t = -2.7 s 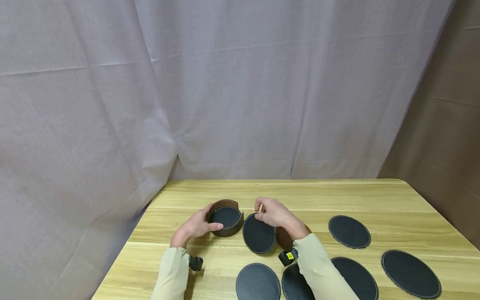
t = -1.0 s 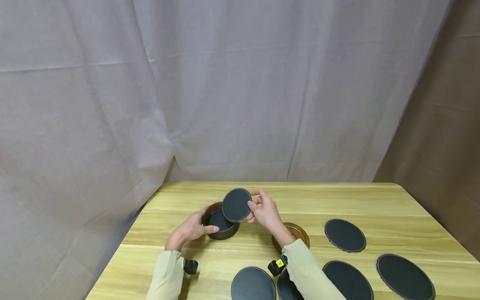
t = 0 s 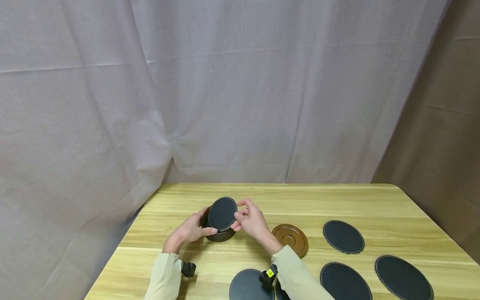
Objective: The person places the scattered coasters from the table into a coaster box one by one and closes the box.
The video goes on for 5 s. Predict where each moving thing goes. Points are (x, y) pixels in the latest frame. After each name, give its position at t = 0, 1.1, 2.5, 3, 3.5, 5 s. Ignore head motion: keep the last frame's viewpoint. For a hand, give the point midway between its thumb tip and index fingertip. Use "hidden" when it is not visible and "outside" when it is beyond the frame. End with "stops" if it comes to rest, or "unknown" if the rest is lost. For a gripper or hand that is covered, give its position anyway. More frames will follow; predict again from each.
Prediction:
right hand: (243, 208) (241, 218) (250, 258) (254, 273) (258, 277) (252, 263)

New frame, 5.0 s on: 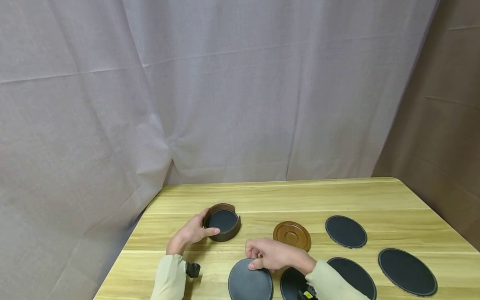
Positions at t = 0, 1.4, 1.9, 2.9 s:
round black leather coaster: (250, 281) (232, 242) (224, 223) (227, 211)
right hand: (257, 262) (244, 223) (241, 207) (247, 201)

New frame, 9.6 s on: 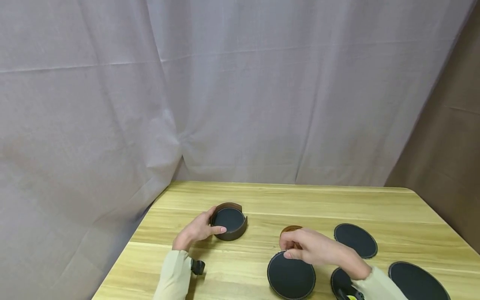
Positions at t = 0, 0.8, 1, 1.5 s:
round black leather coaster: (291, 275) (256, 239) (251, 233) (242, 221)
right hand: (292, 254) (267, 221) (264, 216) (258, 208)

